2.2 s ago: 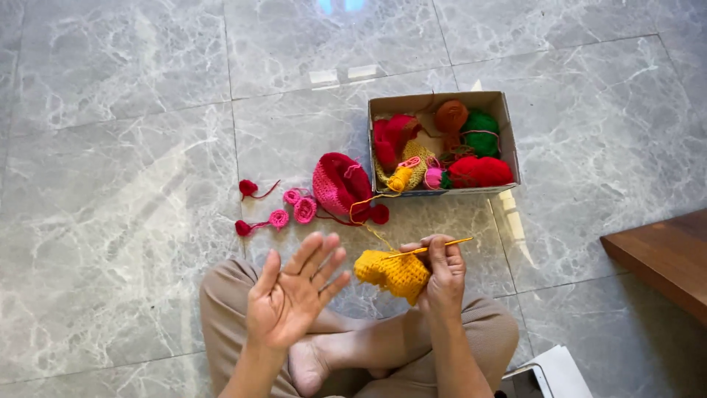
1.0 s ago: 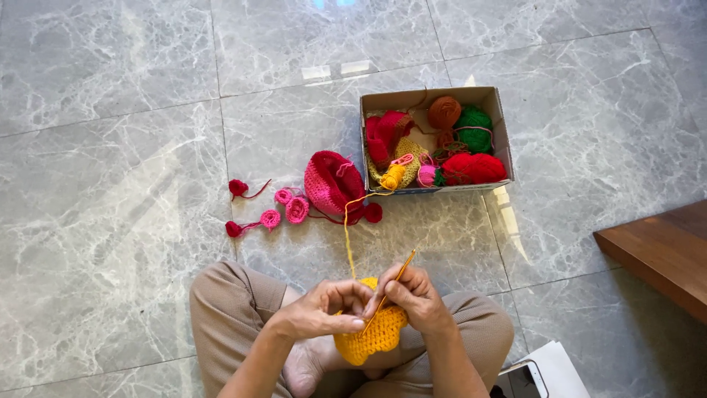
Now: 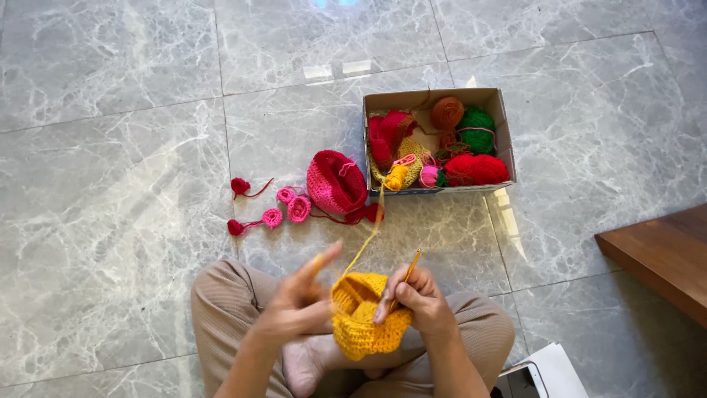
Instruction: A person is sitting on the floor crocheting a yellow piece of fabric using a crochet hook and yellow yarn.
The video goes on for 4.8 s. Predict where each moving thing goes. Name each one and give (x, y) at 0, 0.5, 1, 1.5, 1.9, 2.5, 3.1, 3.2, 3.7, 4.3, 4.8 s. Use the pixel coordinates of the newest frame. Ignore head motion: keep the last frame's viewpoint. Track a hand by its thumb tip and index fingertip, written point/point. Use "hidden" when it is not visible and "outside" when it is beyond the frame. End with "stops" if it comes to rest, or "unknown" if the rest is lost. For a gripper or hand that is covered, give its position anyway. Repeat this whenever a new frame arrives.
yellow crochet piece: (368, 317) (380, 298) (358, 299) (358, 313) (363, 312) (368, 305) (372, 297) (377, 297) (364, 287) (350, 278) (353, 285)
gold crochet hook: (403, 283) (408, 257) (386, 294) (408, 276) (397, 275) (402, 271) (414, 263) (414, 266) (408, 267) (396, 274) (386, 280)
left hand: (335, 313)/(338, 246) (368, 294)/(349, 233) (359, 286)/(345, 238) (344, 305)/(338, 279) (354, 302)/(338, 235) (359, 292)/(328, 231) (340, 294)/(342, 244) (359, 292)/(330, 236) (349, 283)/(340, 253) (345, 283)/(340, 260) (351, 289)/(350, 268)
right hand: (398, 288)/(392, 294) (407, 259)/(397, 258) (369, 286)/(368, 275) (416, 274)/(410, 273) (408, 274)/(395, 270) (403, 270)/(389, 271) (422, 260)/(410, 263) (424, 267)/(408, 263) (400, 264)/(394, 263) (398, 269)/(391, 258) (367, 281)/(364, 272)

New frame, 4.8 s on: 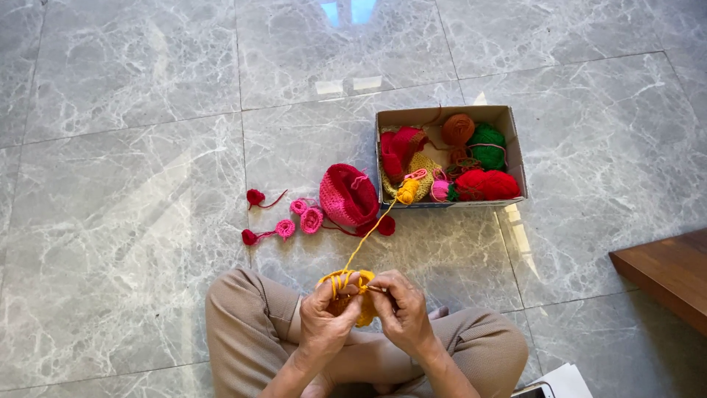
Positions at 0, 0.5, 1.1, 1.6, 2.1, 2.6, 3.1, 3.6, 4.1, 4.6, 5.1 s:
yellow crochet piece: (360, 298) (362, 318) (369, 321) (368, 317) (369, 319) (361, 304) (372, 332) (359, 290) (362, 312) (377, 319) (376, 320)
gold crochet hook: (392, 294) (390, 300) (405, 296) (411, 294) (396, 297) (384, 313) (401, 289) (382, 327) (407, 295) (416, 289) (417, 293)
left hand: (358, 302)/(357, 281) (355, 309)/(356, 278) (358, 311)/(362, 288) (354, 309)/(357, 286) (357, 316)/(353, 265) (362, 313)/(322, 248) (359, 328)/(356, 269) (356, 313)/(342, 257) (351, 321)/(352, 284) (337, 311)/(314, 318) (376, 340)/(323, 241)
right hand: (374, 295)/(370, 286) (371, 301)/(364, 289) (389, 286)/(382, 280) (407, 291)/(394, 291) (384, 296)/(375, 294) (366, 305)/(365, 288) (414, 283)/(396, 290) (359, 318)/(360, 306) (411, 294)/(399, 295) (418, 286)/(407, 293) (414, 293)/(402, 297)

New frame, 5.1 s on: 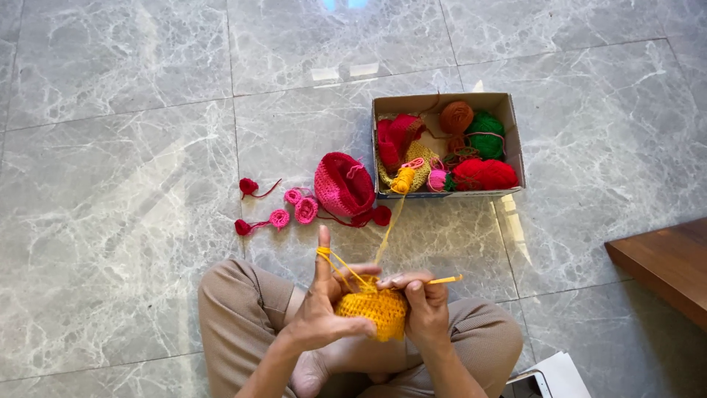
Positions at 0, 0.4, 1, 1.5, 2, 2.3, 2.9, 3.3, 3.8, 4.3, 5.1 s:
yellow crochet piece: (373, 311) (358, 307) (359, 327) (356, 309) (353, 329) (358, 313) (364, 324) (360, 337) (363, 309) (363, 294) (361, 306)
gold crochet hook: (415, 284) (392, 310) (411, 283) (385, 298) (408, 289) (398, 280) (408, 279) (405, 290) (407, 277) (387, 307) (407, 285)
left hand: (373, 331)/(320, 231) (360, 300)/(330, 232) (350, 318)/(343, 238) (365, 299)/(321, 238) (337, 321)/(349, 249) (349, 306)/(345, 240) (357, 312)/(342, 241) (338, 324)/(360, 254) (358, 311)/(341, 237) (354, 308)/(335, 243) (344, 306)/(343, 254)
right hand: (412, 284)/(399, 287) (372, 299)/(372, 289) (416, 281)/(406, 285) (369, 295)/(368, 283) (409, 290)/(399, 289) (407, 277)/(394, 280) (415, 279)/(402, 278) (411, 290)/(399, 292) (412, 277)/(398, 276) (371, 298)/(367, 284) (410, 284)/(399, 284)

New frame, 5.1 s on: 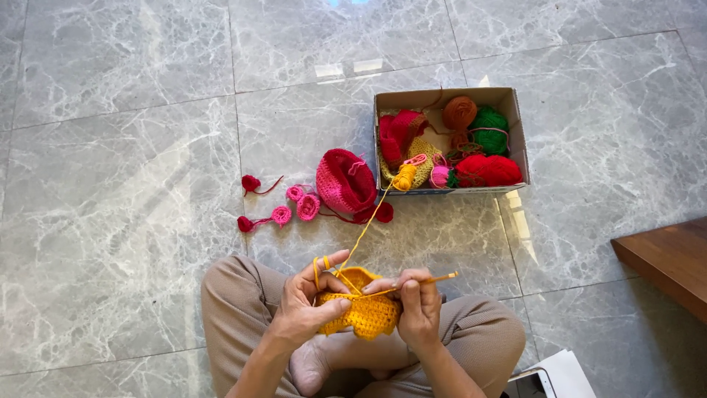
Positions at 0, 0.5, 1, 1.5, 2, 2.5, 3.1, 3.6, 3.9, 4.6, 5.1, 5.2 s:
yellow crochet piece: (362, 307) (361, 303) (358, 300) (361, 296) (363, 309) (363, 287) (360, 324) (364, 286) (365, 316) (358, 305) (360, 290) (361, 289)
gold crochet hook: (409, 286) (404, 306) (389, 294) (394, 304) (407, 282) (392, 313) (407, 288) (395, 313) (408, 282) (397, 315) (395, 308) (388, 307)
left hand: (346, 307)/(344, 255) (351, 299)/(346, 250) (361, 301)/(350, 250) (361, 303)/(356, 253) (346, 303)/(330, 288) (369, 308)/(369, 301) (339, 313)/(351, 258) (355, 306)/(338, 242) (348, 314)/(346, 251) (350, 305)/(343, 250) (355, 298)/(340, 251) (363, 304)/(347, 256)
right hand: (412, 285)/(401, 285) (395, 306)/(392, 297) (380, 296)/(378, 288) (381, 300)/(377, 293) (421, 278)/(410, 280) (371, 302)/(373, 293) (418, 284)/(407, 284) (383, 299)/(379, 294) (417, 281)/(402, 282) (384, 313)/(383, 304) (380, 304)/(378, 297) (369, 299)/(369, 289)

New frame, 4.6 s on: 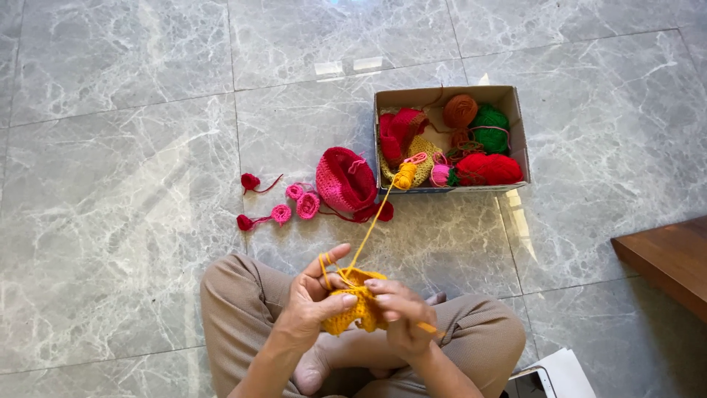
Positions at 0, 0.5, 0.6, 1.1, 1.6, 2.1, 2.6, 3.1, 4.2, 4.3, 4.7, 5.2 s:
yellow crochet piece: (358, 303) (360, 288) (362, 287) (360, 304) (358, 299) (359, 298) (367, 320) (366, 317) (356, 307) (359, 305) (359, 295) (357, 301)
gold crochet hook: (398, 313) (395, 306) (388, 305) (413, 301) (393, 303) (398, 295) (403, 278) (409, 280) (400, 315) (412, 313) (392, 301) (391, 317)
left hand: (350, 303)/(343, 248) (355, 296)/(340, 248) (363, 302)/(347, 254) (344, 301)/(326, 239) (354, 304)/(332, 244) (364, 306)/(316, 241) (361, 317)/(333, 240) (355, 318)/(327, 238) (348, 309)/(327, 242) (346, 307)/(328, 242) (353, 301)/(331, 243) (364, 310)/(339, 244)
right hand: (385, 311)/(384, 302) (380, 301)/(378, 295) (369, 297)/(369, 287) (403, 298)/(398, 292) (379, 302)/(377, 292) (388, 294)/(386, 285) (422, 268)/(405, 277) (418, 275)/(404, 283) (385, 315)/(387, 306) (405, 312)/(404, 304) (384, 302)/(384, 295) (375, 311)/(370, 306)

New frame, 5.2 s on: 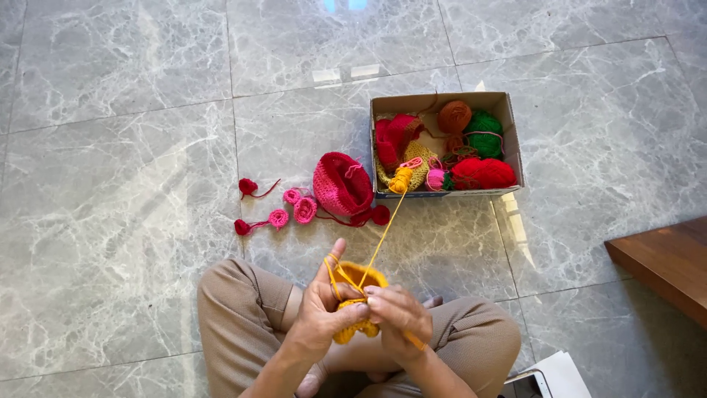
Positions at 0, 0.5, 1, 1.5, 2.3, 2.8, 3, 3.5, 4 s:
yellow crochet piece: (357, 302) (355, 304) (360, 288) (356, 311) (367, 316) (364, 312) (362, 290) (364, 298) (372, 307)
gold crochet hook: (390, 317) (412, 291) (393, 307) (410, 288) (404, 283) (412, 289) (391, 318) (418, 288) (400, 287)
left hand: (363, 311)/(339, 246) (343, 305)/(339, 253) (365, 308)/(342, 246) (334, 311)/(345, 264) (356, 308)/(348, 251) (345, 308)/(350, 263) (353, 300)/(343, 253) (349, 304)/(347, 290) (366, 309)/(355, 244)
right hand: (375, 312)/(370, 306) (414, 290)/(407, 289) (374, 301)/(373, 294) (419, 287)/(409, 287) (407, 282)/(396, 280) (416, 284)/(407, 285) (377, 309)/(378, 304) (429, 286)/(419, 284) (405, 289)/(396, 283)

